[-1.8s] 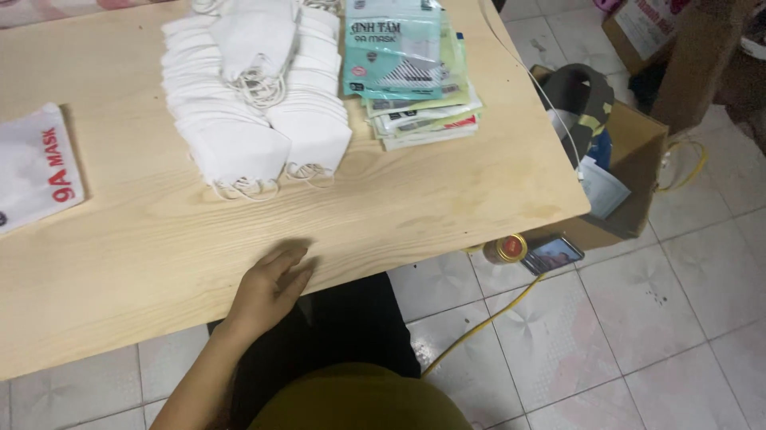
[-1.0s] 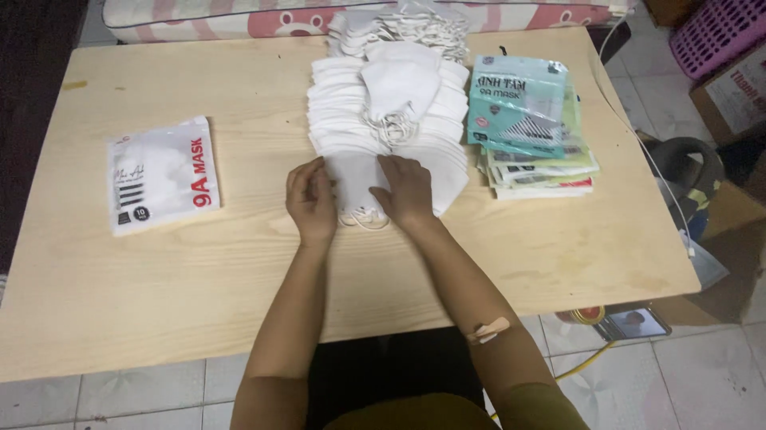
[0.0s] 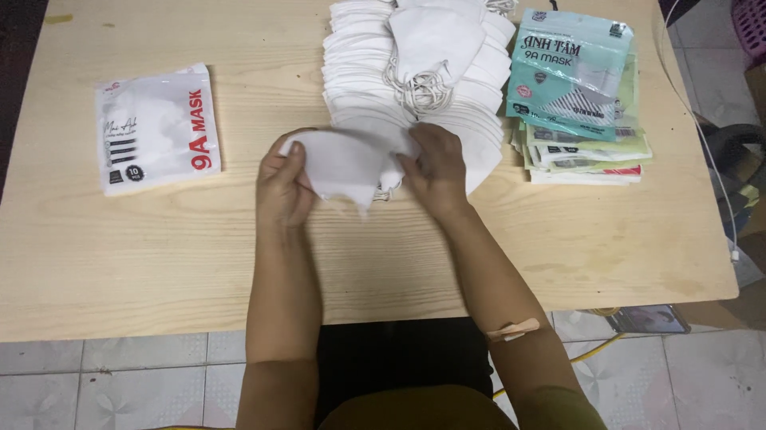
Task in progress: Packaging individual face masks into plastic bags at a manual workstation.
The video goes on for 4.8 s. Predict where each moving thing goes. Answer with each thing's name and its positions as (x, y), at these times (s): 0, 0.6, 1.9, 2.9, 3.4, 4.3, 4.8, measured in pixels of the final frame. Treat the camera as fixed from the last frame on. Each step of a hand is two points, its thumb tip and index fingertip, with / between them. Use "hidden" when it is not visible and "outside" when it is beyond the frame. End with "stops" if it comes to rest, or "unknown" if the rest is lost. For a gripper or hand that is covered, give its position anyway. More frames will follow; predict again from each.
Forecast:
bunch of white face masks: (340, 165) (359, 174) (388, 181) (387, 182) (347, 163) (375, 172) (384, 172)
left hand: (303, 146)/(310, 132) (322, 149)/(333, 140) (344, 152)/(358, 154) (348, 156)/(358, 138) (305, 143)/(311, 131) (337, 149)/(346, 143) (331, 150)/(351, 159)
right hand: (399, 153)/(411, 130) (413, 142)/(418, 137) (418, 166)/(422, 156) (411, 166)/(416, 158) (406, 152)/(408, 139) (456, 138)/(470, 126) (415, 153)/(423, 145)

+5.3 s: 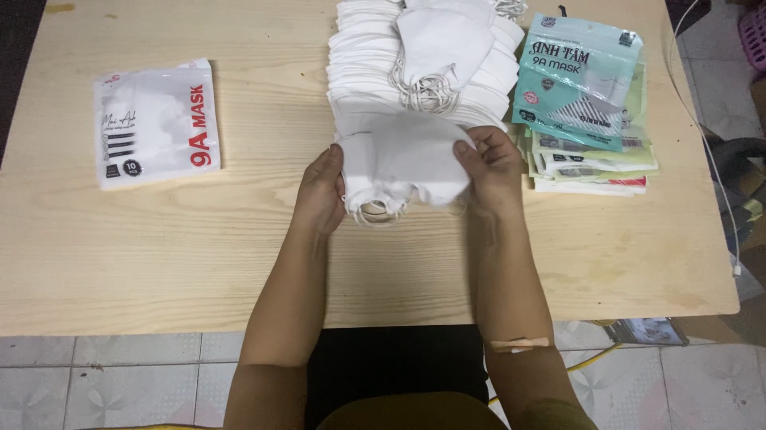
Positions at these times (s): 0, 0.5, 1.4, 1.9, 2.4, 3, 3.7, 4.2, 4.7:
bunch of white face masks: (378, 171) (387, 173) (381, 176) (316, 147) (385, 157) (390, 164) (394, 167) (390, 163) (404, 182)
left hand: (333, 148)/(350, 157) (339, 140)/(361, 141) (352, 152)/(356, 146) (282, 136)/(276, 114) (354, 138)/(363, 123) (348, 136)/(367, 135) (366, 144)/(372, 132) (356, 152)/(366, 135) (363, 155)/(380, 145)
right hand: (455, 143)/(463, 137) (417, 156)/(424, 149) (419, 148)/(417, 150) (403, 153)/(413, 133) (472, 131)/(481, 122) (476, 132)/(469, 123) (466, 144)/(474, 128) (495, 131)/(507, 129) (441, 162)/(448, 142)

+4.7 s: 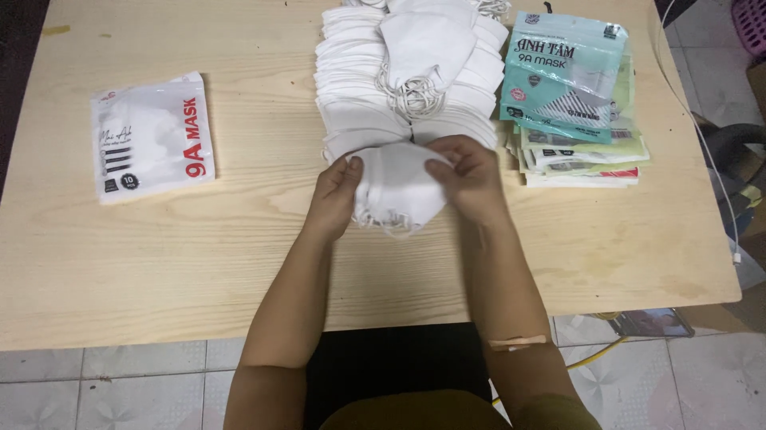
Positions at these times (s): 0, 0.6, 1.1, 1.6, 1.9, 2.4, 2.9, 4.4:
left hand: (351, 159)/(367, 149) (359, 159)/(377, 150) (353, 157)/(370, 150) (361, 157)/(370, 146) (358, 155)/(367, 146) (353, 156)/(360, 146) (337, 159)/(356, 163) (351, 151)/(356, 142)
right hand: (427, 162)/(432, 142) (409, 166)/(411, 155) (407, 166)/(410, 155) (459, 144)/(472, 127) (457, 146)/(471, 136) (432, 153)/(450, 130) (407, 157)/(412, 144) (466, 136)/(480, 129)

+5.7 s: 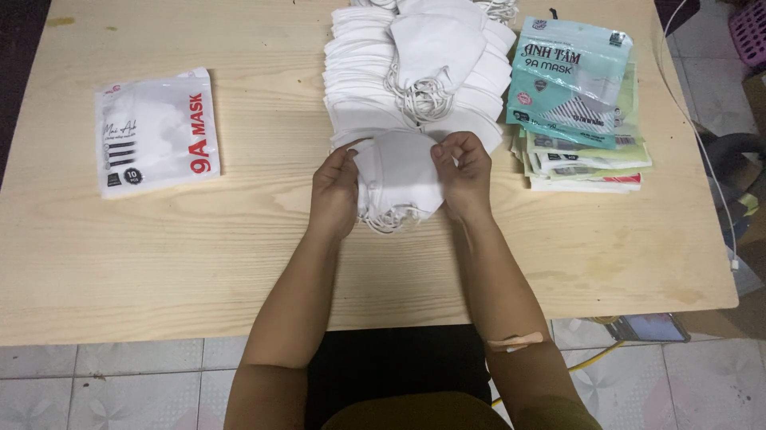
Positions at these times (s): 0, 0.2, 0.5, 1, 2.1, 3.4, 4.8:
bunch of white face masks: (393, 177) (394, 175) (391, 175) (395, 177) (390, 179) (394, 181) (359, 161)
left hand: (349, 153)/(361, 140) (349, 150)/(363, 137) (356, 151)/(364, 135) (354, 148)/(367, 138) (350, 145)/(365, 135) (372, 166)/(371, 153) (332, 145)/(332, 136)
right hand: (439, 144)/(445, 146) (442, 143)/(447, 145) (441, 142)/(448, 140) (437, 148)/(444, 133) (425, 150)/(429, 140) (530, 123)/(543, 133) (485, 132)/(500, 131)

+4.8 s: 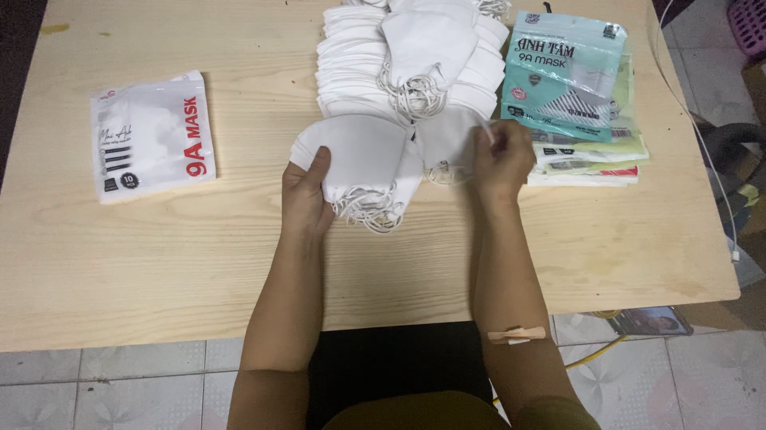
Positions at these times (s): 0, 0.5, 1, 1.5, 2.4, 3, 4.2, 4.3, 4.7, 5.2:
bunch of white face masks: (353, 160) (382, 163) (364, 156) (308, 139) (378, 169) (309, 141) (305, 143) (305, 143) (353, 167) (371, 174)
left hand: (325, 145)/(325, 136) (350, 152)/(352, 146) (329, 148)/(335, 139) (274, 138)/(279, 126) (350, 153)/(354, 147) (272, 135)/(279, 125) (268, 136)/(276, 125) (268, 135)/(276, 126) (328, 149)/(331, 146) (347, 156)/(345, 151)
right hand: (480, 129)/(494, 127) (460, 133)/(473, 136) (436, 143)/(440, 139) (402, 162)/(415, 148) (411, 152)/(421, 151) (403, 166)/(413, 149) (402, 166)/(412, 155) (422, 147)/(433, 140) (431, 149)/(445, 143) (430, 145)/(423, 148)

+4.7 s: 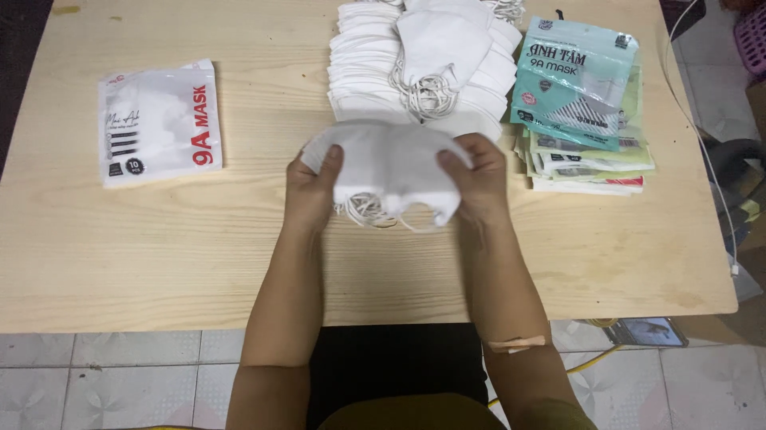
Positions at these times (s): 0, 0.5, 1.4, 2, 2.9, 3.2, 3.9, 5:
bunch of white face masks: (361, 165) (379, 173) (354, 161) (355, 154) (365, 167) (376, 170) (381, 177) (416, 267)
left hand: (338, 146)/(341, 143) (356, 154)/(354, 148) (335, 147)/(332, 141) (324, 144)/(319, 135) (346, 153)/(340, 140) (355, 156)/(350, 139) (359, 166)/(349, 150) (369, 299)/(368, 235)
right hand: (440, 150)/(454, 145) (438, 147)/(432, 149) (459, 144)/(470, 139) (432, 145)/(432, 143) (448, 147)/(460, 142) (446, 158)/(456, 150) (444, 171)/(444, 147) (415, 286)/(437, 241)

